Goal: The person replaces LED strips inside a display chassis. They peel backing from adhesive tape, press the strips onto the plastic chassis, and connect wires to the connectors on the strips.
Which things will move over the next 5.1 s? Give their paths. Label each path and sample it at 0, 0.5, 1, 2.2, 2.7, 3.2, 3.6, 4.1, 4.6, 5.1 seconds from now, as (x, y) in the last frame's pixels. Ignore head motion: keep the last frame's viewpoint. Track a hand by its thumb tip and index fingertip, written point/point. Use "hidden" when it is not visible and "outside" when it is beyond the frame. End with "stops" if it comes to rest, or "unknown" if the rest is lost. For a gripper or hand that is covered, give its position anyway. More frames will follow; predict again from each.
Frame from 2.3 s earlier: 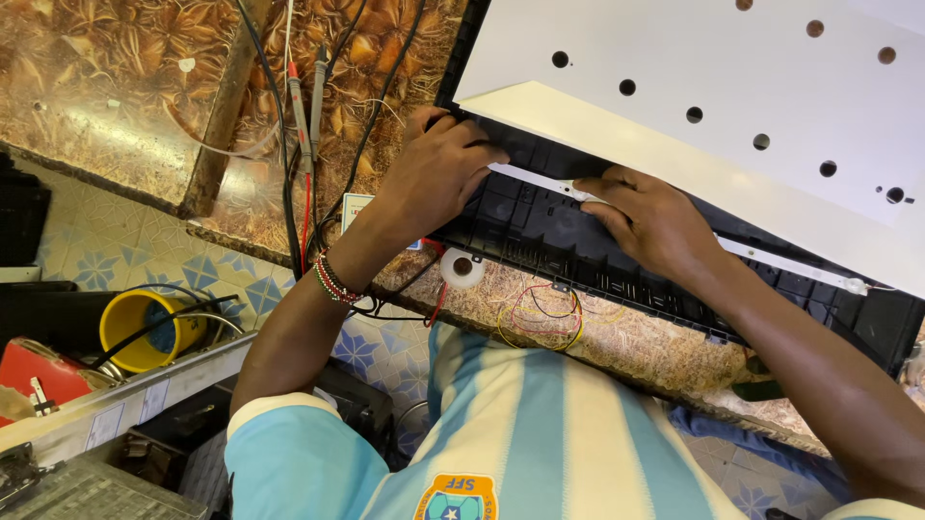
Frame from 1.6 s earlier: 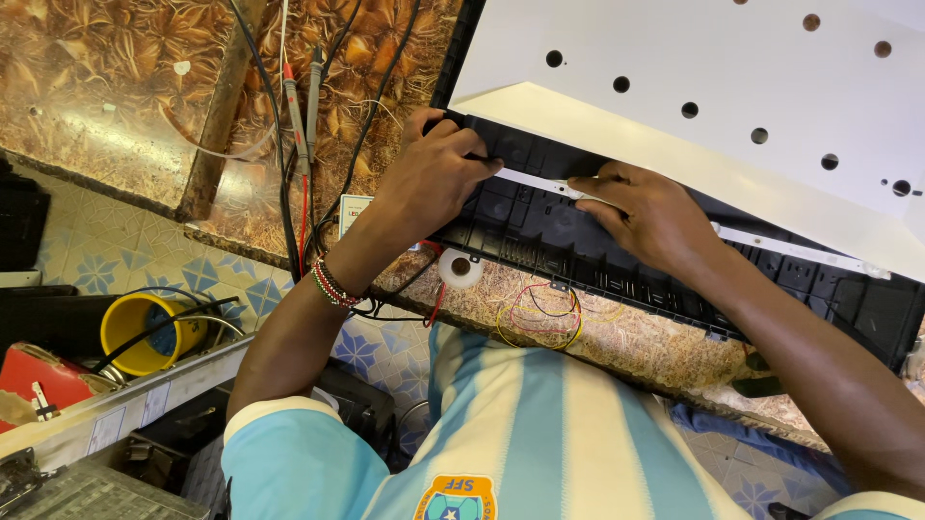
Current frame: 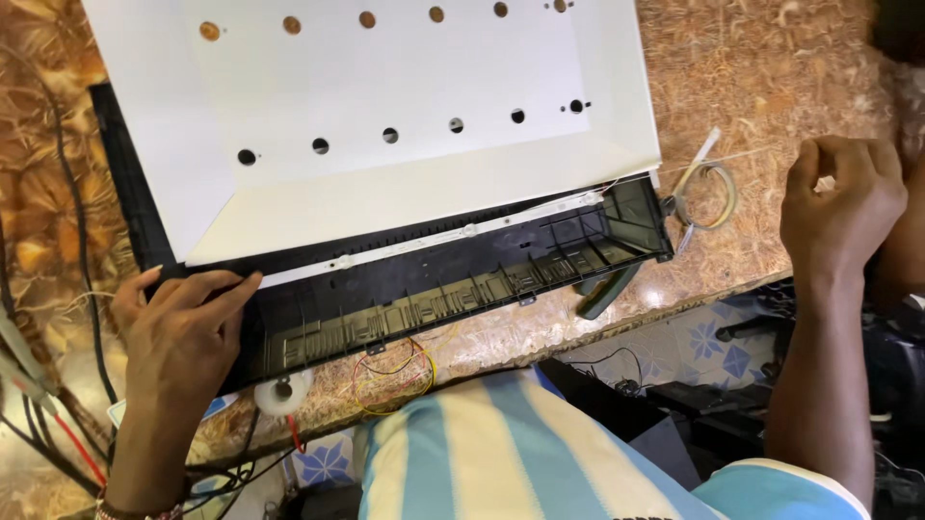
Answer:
peeled tape backing ribbon: hidden hidden (772, 151) hidden (705, 203) stops

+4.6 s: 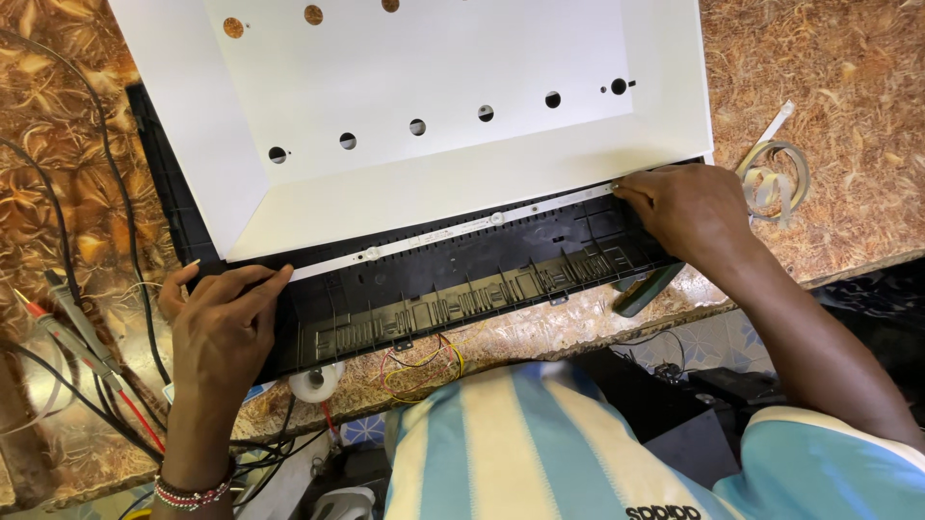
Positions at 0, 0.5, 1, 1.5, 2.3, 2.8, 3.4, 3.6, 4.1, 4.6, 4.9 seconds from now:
white perforated reflector sheet: (434, 65) (434, 65) (434, 65) (434, 65) (436, 69) (427, 79) (427, 79) (427, 79) (437, 71) (447, 28) (417, 31)
left hand: (272, 296)/(289, 274) (267, 292)/(286, 276) (264, 294)/(276, 280) (286, 313)/(283, 294) (251, 260)/(258, 213) (461, 334)/(407, 252) (448, 315)/(438, 247) (449, 338)/(417, 265) (256, 243)/(275, 201) (181, 130)/(182, 105) (251, 177)/(239, 151)
right hand: (620, 188)/(626, 195) (615, 192)/(622, 180) (611, 195)/(610, 186) (619, 201)/(619, 189) (635, 182)/(619, 140) (512, 336)/(513, 232) (445, 358)/(440, 259) (481, 340)/(481, 253) (547, 252)/(578, 140) (511, 166)/(498, 101) (544, 101)/(515, 87)

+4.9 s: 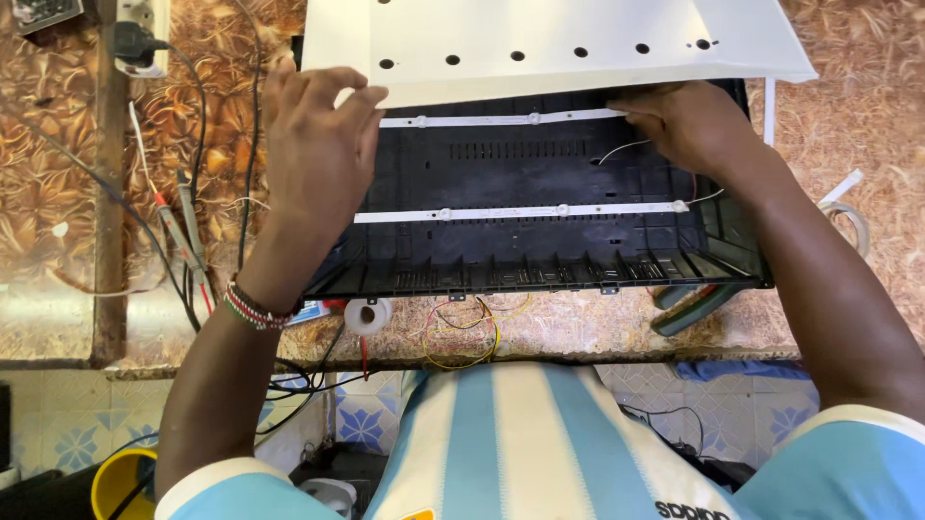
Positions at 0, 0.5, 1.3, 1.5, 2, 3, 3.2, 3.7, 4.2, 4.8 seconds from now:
left hand: (388, 116)/(387, 92) (549, 160)/(549, 119) (554, 160)/(556, 119) (550, 162)/(555, 120) (474, 155)/(468, 116) (383, 124)/(384, 103) (391, 129)/(378, 125) (400, 114)/(400, 105) (395, 115)/(400, 108) (372, 123)/(392, 96)
right hand: (634, 117)/(610, 103) (637, 120)/(608, 113) (622, 164)/(597, 120) (679, 120)/(667, 105) (674, 105)/(662, 99) (654, 132)/(676, 125) (651, 119)/(652, 97) (658, 102)/(655, 87) (662, 108)/(664, 90) (662, 118)/(657, 105)

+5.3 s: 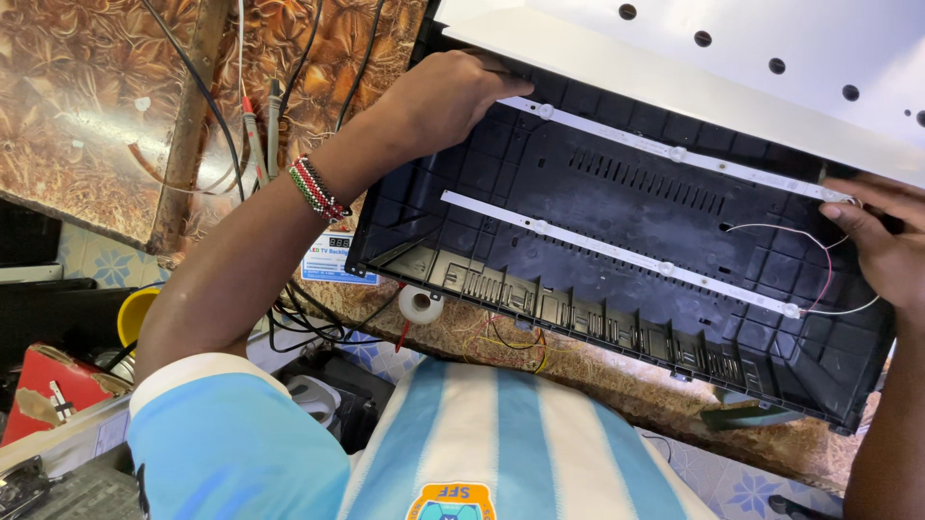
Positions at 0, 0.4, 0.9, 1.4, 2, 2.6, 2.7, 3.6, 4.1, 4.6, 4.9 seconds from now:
white LED strip: (653, 147) (657, 147) (659, 145) (657, 144) (663, 142) (657, 143) (655, 140) (650, 146) (673, 146) (660, 146) (666, 145)
left hand: (476, 95)/(529, 88) (503, 97)/(525, 100) (496, 102)/(522, 97) (499, 100)/(528, 94) (501, 105)/(535, 96) (504, 107)/(528, 98) (506, 106)/(526, 103) (552, 168)/(522, 104) (590, 208)/(589, 108) (642, 224)/(642, 143) (642, 230)/(618, 133)
right hand: (827, 197)/(826, 181) (821, 197)/(828, 179) (814, 206)/(822, 183) (813, 204)/(818, 182) (842, 195)/(838, 177) (821, 201)/(814, 187) (820, 204)/(804, 195) (752, 218)/(731, 168) (692, 190)/(659, 139) (671, 193)/(650, 144) (665, 196)/(649, 143)

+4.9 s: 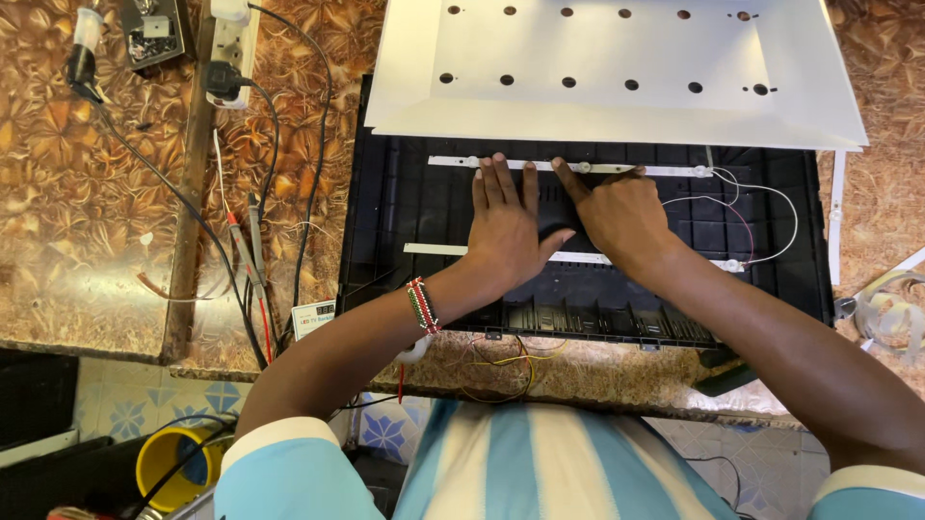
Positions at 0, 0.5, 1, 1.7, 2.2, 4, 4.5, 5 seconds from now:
left hand: (571, 237)/(526, 168) (572, 239)/(530, 163) (572, 239)/(542, 171) (571, 242)/(502, 167) (556, 244)/(517, 182) (622, 353)/(657, 340) unknown
right hand: (589, 208)/(561, 171) (592, 205)/(593, 161) (594, 219)/(654, 174) (601, 221)/(653, 164) (625, 230)/(665, 176) (764, 217)/(771, 193) (749, 243)/(715, 191) (848, 258)/(856, 233)

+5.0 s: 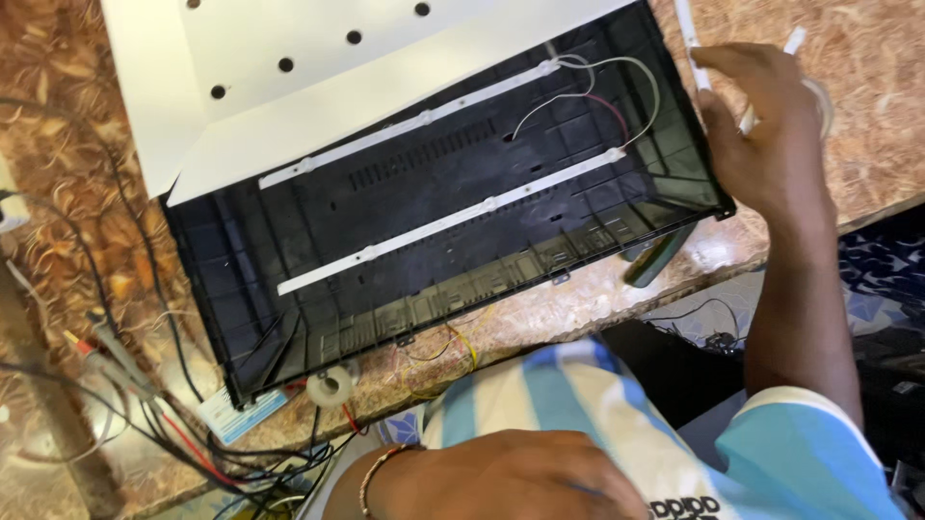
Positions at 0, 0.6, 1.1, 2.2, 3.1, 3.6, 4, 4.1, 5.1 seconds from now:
thin roll of adhesive tape: (818, 108) (794, 113) (849, 115) (571, 245) (410, 400) (308, 418) (374, 340) (393, 323) (429, 452)
peeled tape backing ribbon: (775, 124) (775, 124) (802, 138) (609, 222) (440, 371) (518, 291) (644, 164) (644, 164) hidden
left hand: outside (617, 477)/(648, 457) (607, 455)/(625, 435) (584, 300)/(573, 285) (415, 453)/(414, 419) (278, 504)/(320, 482) (371, 402)/(404, 361) (401, 395)/(423, 331) (410, 447)/(399, 421)
right hand: (699, 90)/(699, 58) (810, 166)/(813, 150) outside/(899, 150) (606, 290)/(600, 275) (454, 379)/(423, 361) unknown

